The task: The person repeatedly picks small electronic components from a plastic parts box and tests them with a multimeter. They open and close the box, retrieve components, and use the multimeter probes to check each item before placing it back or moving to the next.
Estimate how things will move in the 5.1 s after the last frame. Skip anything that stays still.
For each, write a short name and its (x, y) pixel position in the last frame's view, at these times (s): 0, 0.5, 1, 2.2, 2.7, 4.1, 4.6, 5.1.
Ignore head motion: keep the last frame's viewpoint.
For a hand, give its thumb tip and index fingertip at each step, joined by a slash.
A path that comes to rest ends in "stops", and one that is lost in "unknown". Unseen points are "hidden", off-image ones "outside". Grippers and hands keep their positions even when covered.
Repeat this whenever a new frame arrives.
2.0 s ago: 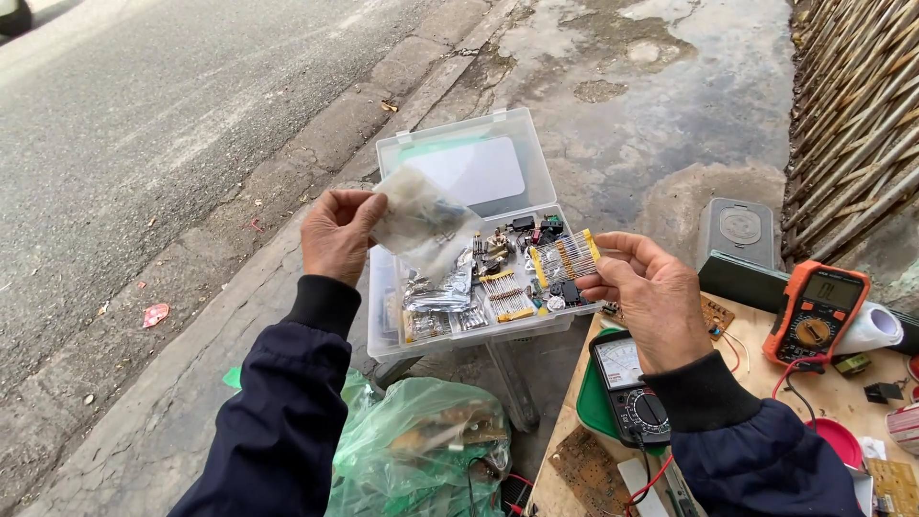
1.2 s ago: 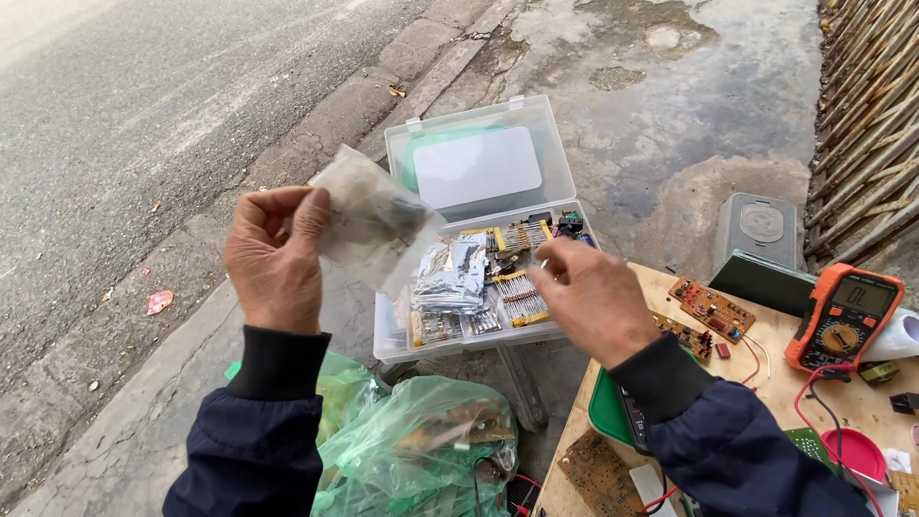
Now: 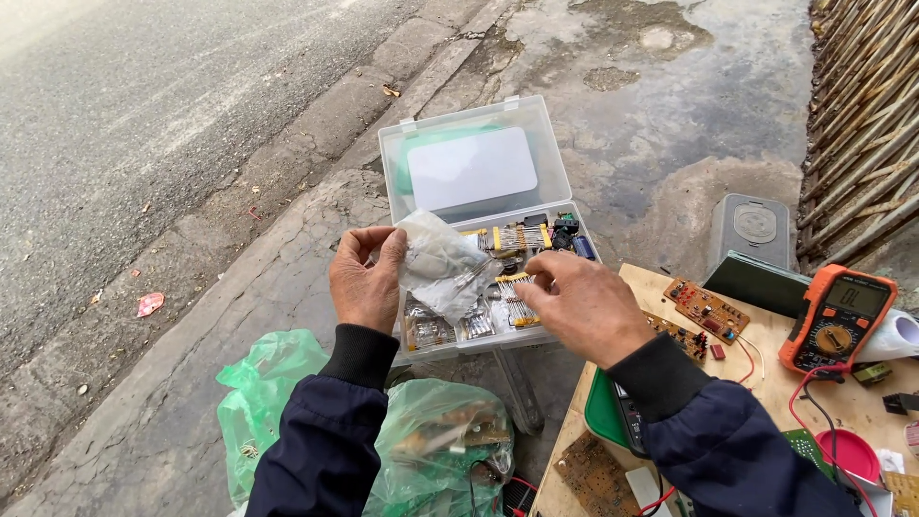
translucent plastic parts bag: (444, 264) (457, 265) (461, 264) (462, 265) (462, 265) (501, 232) (570, 229) (569, 220)
silver anti-static bag: (438, 302) (438, 302) (438, 302) (438, 302) (438, 302) (438, 302) (454, 275) (423, 219)
yellow-taped resistor strip: (518, 299) (540, 277) (564, 267) (558, 295) (570, 307) (536, 293) stops
left hand: (401, 229)/(390, 231) (415, 233)/(404, 235) (415, 234)/(408, 234) (548, 298)/(548, 289) (547, 305)/(553, 301) (481, 201)/(474, 206) (472, 323)/(438, 273) (415, 271)/(416, 261)
right hand: (522, 289)/(525, 276) (540, 266)/(535, 264) (572, 254)/(564, 245) (579, 295)/(555, 294) (598, 304)/(571, 302) (503, 229)/(522, 189) (590, 213)/(603, 225) (588, 212)/(583, 207)

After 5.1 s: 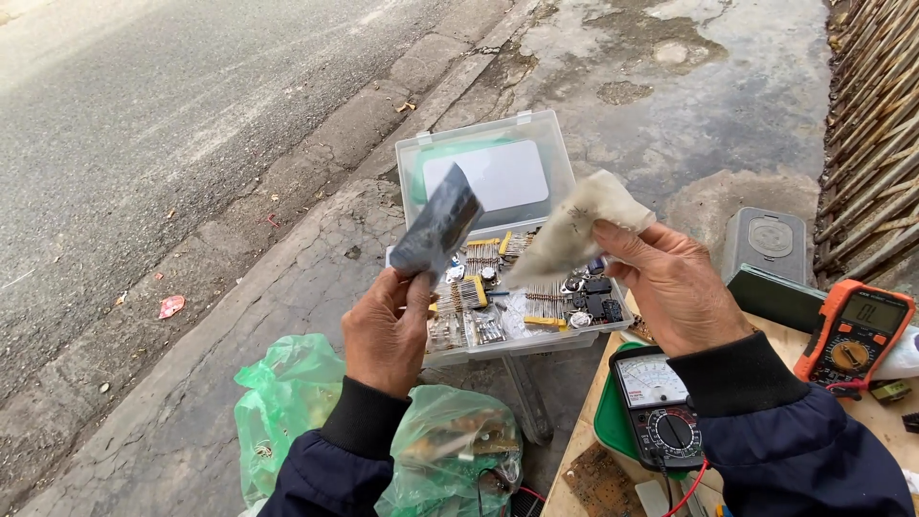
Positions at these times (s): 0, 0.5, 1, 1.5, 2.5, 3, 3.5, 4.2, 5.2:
translucent plastic parts bag: (577, 230) (595, 247) (610, 261) (636, 282) (858, 426) outside outside outside outside
silver anti-static bag: (437, 227) (534, 258) (552, 271) (578, 282) (790, 395) (865, 427) (860, 422) (860, 425) (850, 425)
yellow-taped resistor strip: (458, 296) (458, 296) (458, 296) (456, 294) (694, 367) (797, 403) (775, 404) outside (883, 460)
left hand: (428, 278)/(429, 268) (465, 295)/(467, 270) (462, 301)/(450, 281) (466, 311)/(445, 290) (678, 344)/(672, 342) (737, 354)/(752, 362) (700, 341)/(724, 351) (857, 480)/(917, 492) (810, 440)/(910, 477)
right hand: (595, 223)/(591, 218) (606, 230)/(612, 203) (627, 243)/(643, 205) (651, 268)/(665, 228) (875, 409)/(893, 371) outside outside outside outside

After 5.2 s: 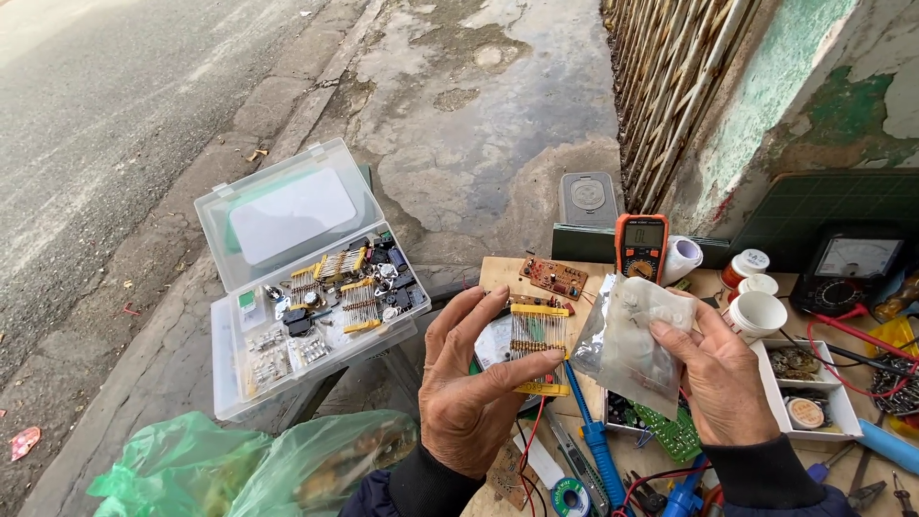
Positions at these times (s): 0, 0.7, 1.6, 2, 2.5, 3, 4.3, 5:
translucent plastic parts bag: (646, 343) (646, 345) (641, 345) (637, 342) (632, 347) (628, 349) (627, 356) (621, 359)
silver anti-static bag: (595, 327) (593, 329) (592, 337) (592, 340) (587, 344) (583, 343) (579, 349) (577, 341)
yellow-taped resistor strip: (538, 348) (536, 347) (199, 335) (205, 339) (270, 348) stops
yellow-taped resistor strip: (304, 283) (304, 283) (304, 283) (304, 283) (304, 283) (311, 285) (282, 269) (529, 370)
left hand: (511, 351)/(554, 353) (527, 356)/(549, 354) (206, 341)/(198, 320) (218, 345)/(208, 323) (273, 371)/(273, 332) (322, 282)/(294, 277) (286, 266)/(277, 266) (513, 355)/(510, 354)
right hand: (657, 326)/(660, 292) (656, 328)/(658, 293) (643, 326)/(652, 296) (640, 324)/(650, 298) (633, 330)/(644, 302) (629, 331)/(642, 302) (627, 335)/(636, 305) (629, 342)/(634, 309)

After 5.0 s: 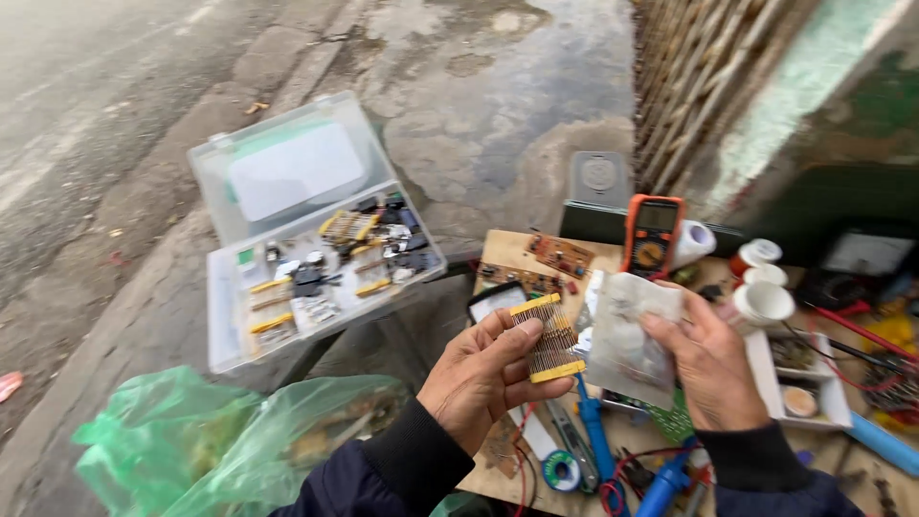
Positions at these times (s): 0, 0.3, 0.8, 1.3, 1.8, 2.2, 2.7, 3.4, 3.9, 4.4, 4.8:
translucent plastic parts bag: (633, 336) (673, 327) (700, 332) (695, 332) (677, 351) (602, 362) (566, 350) (557, 315) stops
silver anti-static bag: (589, 316) (612, 312) (654, 305) (647, 303) (612, 340) (532, 364) (504, 357) (508, 317) (515, 307) (514, 310) (510, 314)
yellow-taped resistor strip: (547, 339) (641, 357) (657, 360) (641, 357) (550, 390) (453, 413) (388, 396) (238, 244) (290, 226) (315, 250) (315, 253)
left hand: (532, 323)/(526, 322) (606, 318)/(641, 326) (623, 320)/(659, 332) (627, 337)/(645, 339) (540, 386)/(535, 388) (454, 420)/(452, 410) (383, 399)/(404, 387) (237, 242)/(238, 251) (290, 242)/(285, 223) (281, 246)/(290, 223) (302, 248)/(297, 258)
right hand: (645, 319)/(650, 287) (682, 322)/(684, 289) (717, 324)/(721, 288) (708, 323)/(711, 289) (692, 333)/(694, 289) (614, 343)/(603, 295) (573, 331)/(562, 289) (559, 290)/(556, 261) (559, 282)/(564, 256) (560, 286)/(568, 257) (559, 288)/(559, 260)

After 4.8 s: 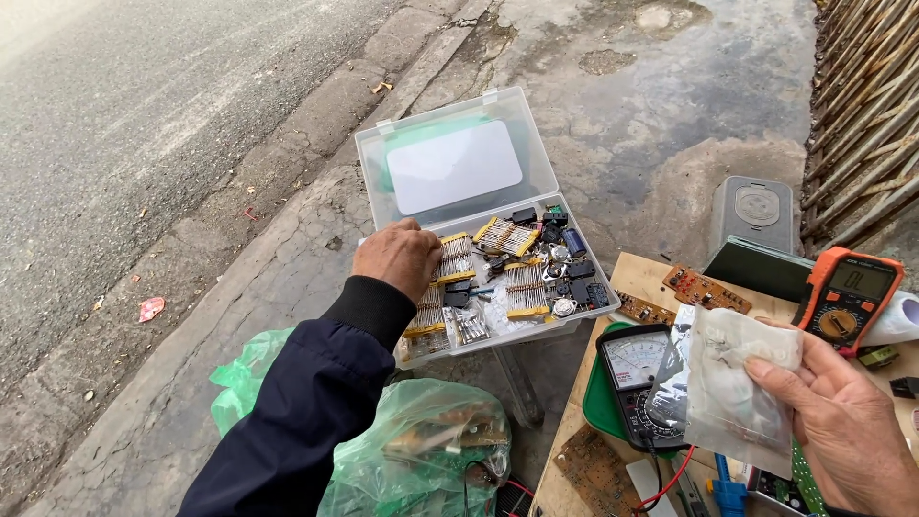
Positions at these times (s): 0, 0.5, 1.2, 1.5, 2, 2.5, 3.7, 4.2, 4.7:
yellow-taped resistor strip: (454, 257) (458, 242) (475, 258) (477, 254) (471, 248) (466, 244) (412, 209) (437, 245) (433, 256)
left hand: (440, 249)/(432, 258) (439, 226)/(441, 227) (451, 252)/(453, 248) (448, 253)/(452, 247) (441, 253)/(449, 240) (435, 251)/(443, 237) (381, 213)/(380, 197) (413, 242)/(419, 235) (398, 266)/(406, 252)

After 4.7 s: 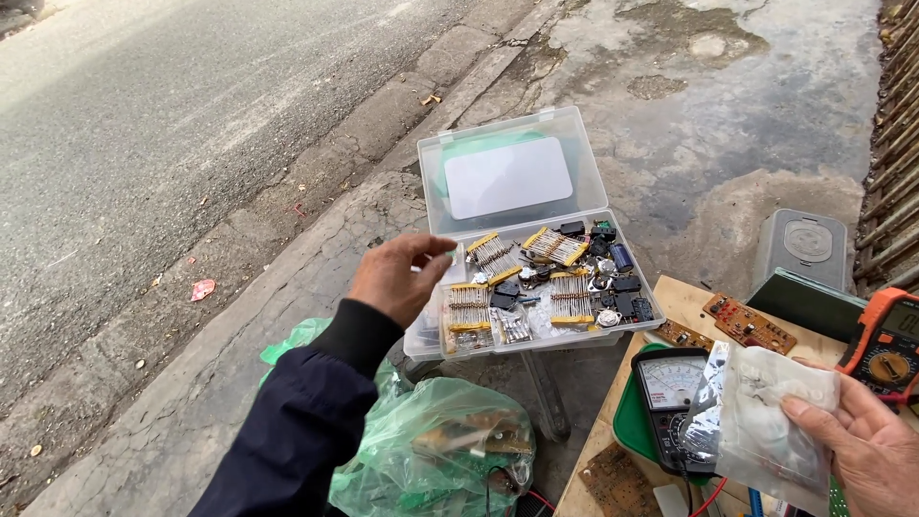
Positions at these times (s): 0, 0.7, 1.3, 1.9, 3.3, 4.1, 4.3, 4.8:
yellow-taped resistor strip: (468, 306) (468, 306) (460, 271) (491, 271) stops
yellow-taped resistor strip: (470, 339) (470, 339) (470, 339) (470, 339) (470, 339) (465, 313) (465, 289) (487, 296)
left hand: (450, 264)/(457, 253) (475, 340)/(459, 277) (453, 269)/(456, 269) (478, 311)/(471, 294) (469, 340)/(453, 314) (467, 325)/(448, 315) (460, 295)/(449, 291) (477, 298)/(473, 298)

